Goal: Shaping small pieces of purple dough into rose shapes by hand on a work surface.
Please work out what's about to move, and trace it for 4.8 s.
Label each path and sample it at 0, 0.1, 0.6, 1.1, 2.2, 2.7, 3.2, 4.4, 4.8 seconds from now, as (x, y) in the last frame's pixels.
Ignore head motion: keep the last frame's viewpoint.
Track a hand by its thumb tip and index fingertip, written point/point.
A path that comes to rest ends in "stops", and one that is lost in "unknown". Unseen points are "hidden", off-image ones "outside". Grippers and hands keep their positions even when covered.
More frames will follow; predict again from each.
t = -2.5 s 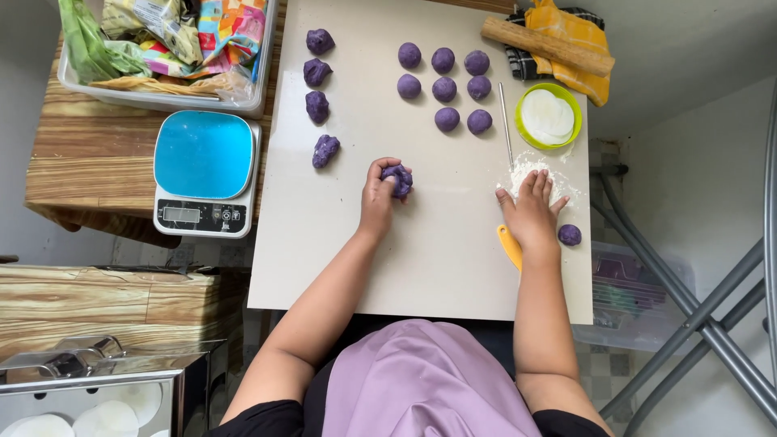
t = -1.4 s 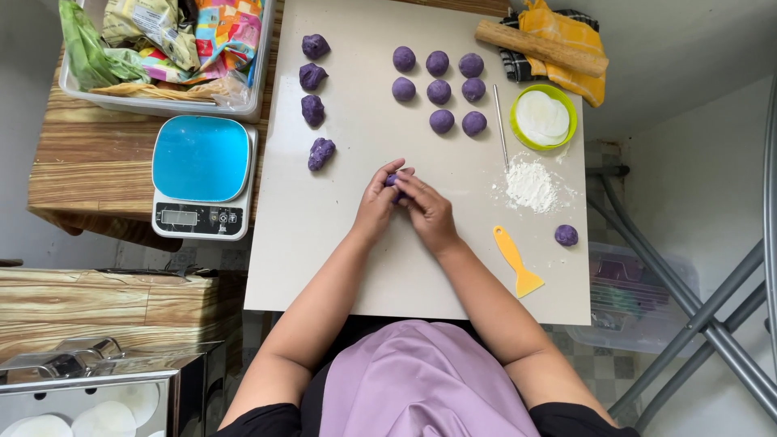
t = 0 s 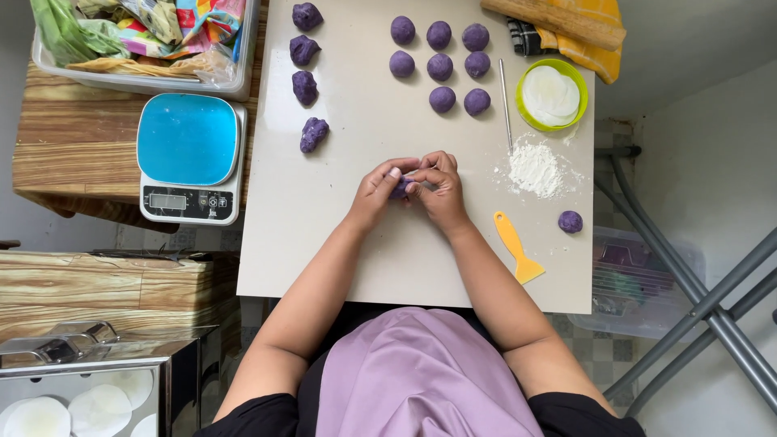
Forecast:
purple dough piece: (402, 187) (398, 185) (402, 193) (373, 182) (405, 180) (438, 216) hidden (441, 194) hidden
left hand: (398, 169)/(414, 162) (416, 183)/(421, 165) (400, 167)/(414, 183) (357, 148)/(382, 162) (364, 163)/(402, 149) (337, 153)/(370, 128) (333, 154)/(351, 135) (344, 155)/(363, 144) (349, 151)/(365, 143)
right hand: (405, 186)/(407, 179) (405, 187)/(414, 184) (441, 157)/(428, 159) (434, 158)/(424, 158) (405, 180)/(396, 166) (411, 203)/(433, 220) (373, 164)/(389, 164) (419, 189)/(439, 194) (387, 181)/(413, 173)

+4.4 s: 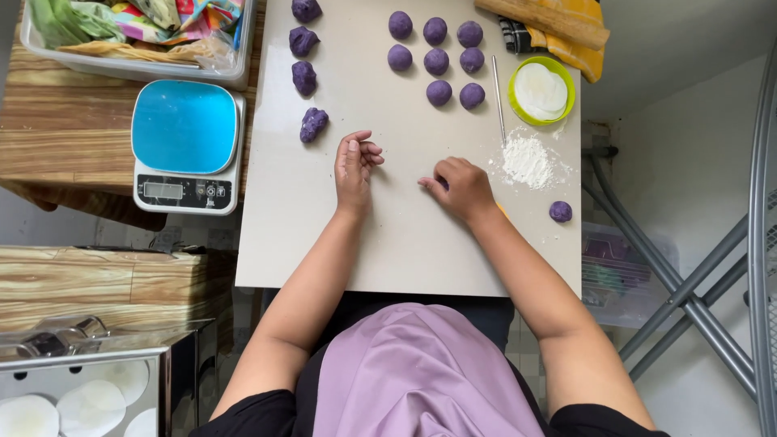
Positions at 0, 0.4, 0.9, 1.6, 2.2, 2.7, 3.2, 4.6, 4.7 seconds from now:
purple dough piece: (442, 183) hidden hidden hidden hidden hidden (417, 188) hidden hidden
left hand: (349, 144)/(367, 134) (353, 140)/(368, 133) (357, 144)/(370, 138) (360, 145)/(370, 138) (365, 145)/(374, 138) (368, 147)/(376, 140) (371, 144)/(379, 139) (363, 146)/(371, 139) (363, 148)/(370, 141)
right hand: (421, 179)/(440, 183) (389, 170)/(414, 163) (415, 181)/(421, 174) (384, 141)/(392, 146) (402, 187)/(420, 192) (387, 122)/(404, 133) (396, 184)/(412, 188) (377, 147)/(395, 142) (381, 150)/(395, 147)

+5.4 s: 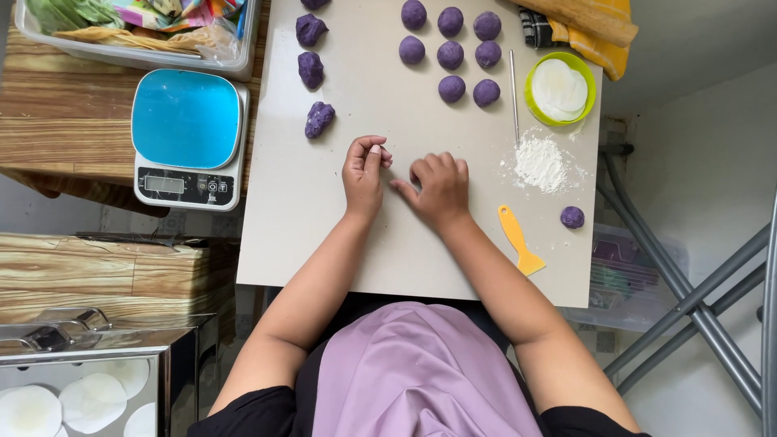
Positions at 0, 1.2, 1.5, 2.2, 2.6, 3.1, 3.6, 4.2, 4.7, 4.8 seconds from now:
purple dough piece: (418, 182) hidden hidden hidden (438, 182) (437, 181) (437, 181) (432, 191) (428, 199) (424, 182)
right hand: (393, 181)/(416, 180) (393, 149)/(408, 153) (408, 178)/(417, 180) (380, 133)/(403, 129) (418, 175)/(428, 176) (393, 154)/(412, 149) (415, 172)/(431, 176) (413, 140)/(422, 148) (404, 191)/(427, 200) (401, 176)/(424, 182)

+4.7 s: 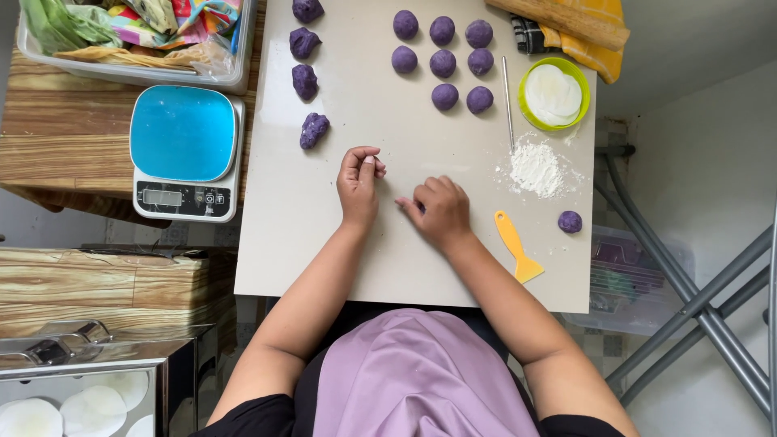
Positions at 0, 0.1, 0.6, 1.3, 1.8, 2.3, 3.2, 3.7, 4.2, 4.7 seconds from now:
purple dough piece: (421, 206) (417, 189) hidden hidden (418, 201) hidden hidden hidden (418, 156) (444, 199)
right hand: (397, 199)/(420, 207) (394, 184)/(417, 190) (392, 177)/(408, 181) (404, 145)/(415, 148) (396, 198)/(414, 199) (387, 149)/(403, 152) (392, 150)/(413, 146) (420, 168)/(425, 164) (400, 153)/(414, 151) (419, 190)/(436, 195)

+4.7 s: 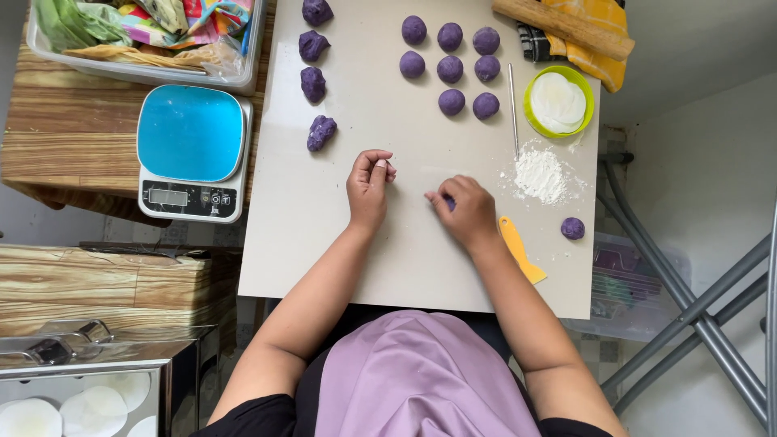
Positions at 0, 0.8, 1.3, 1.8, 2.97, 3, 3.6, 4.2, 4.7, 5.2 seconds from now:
purple dough piece: (450, 203) (426, 188) hidden hidden (449, 154) (449, 156) (451, 157) hidden hidden hidden
right hand: (426, 193)/(442, 199) (411, 182)/(419, 182) (423, 139)/(433, 143) (427, 180)/(438, 183) (436, 144)/(445, 151) (436, 146)/(445, 153) (432, 152)/(447, 153) (438, 178)/(444, 181) (405, 148)/(421, 153) (436, 190)/(442, 192)

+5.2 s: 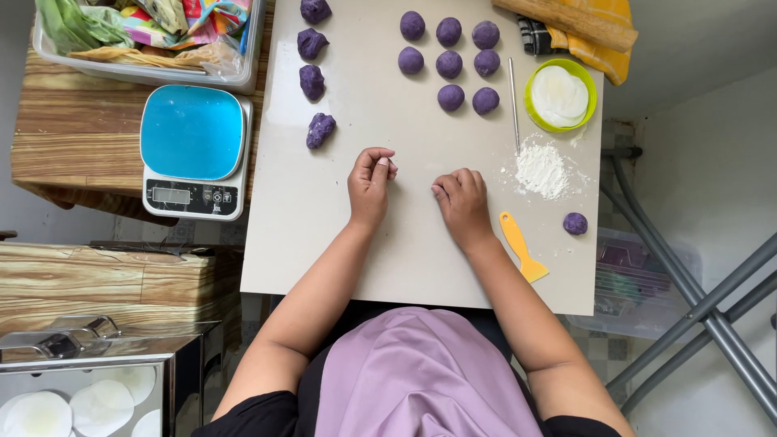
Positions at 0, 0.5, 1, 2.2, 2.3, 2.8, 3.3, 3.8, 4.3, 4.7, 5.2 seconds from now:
purple dough piece: hidden (437, 139) (455, 189) (454, 155) (454, 158) (452, 174) (435, 185) (447, 158) (432, 196) (413, 169) (432, 154)
right hand: (434, 186)/(440, 187) (423, 141)/(432, 123) (448, 186)/(453, 179) (453, 153)/(453, 150) (452, 145)/(450, 144) (445, 165)/(445, 165) (422, 179)/(421, 177) (436, 150)/(435, 146) (415, 193)/(423, 174) (395, 166)/(405, 157) (422, 150)/(425, 144)

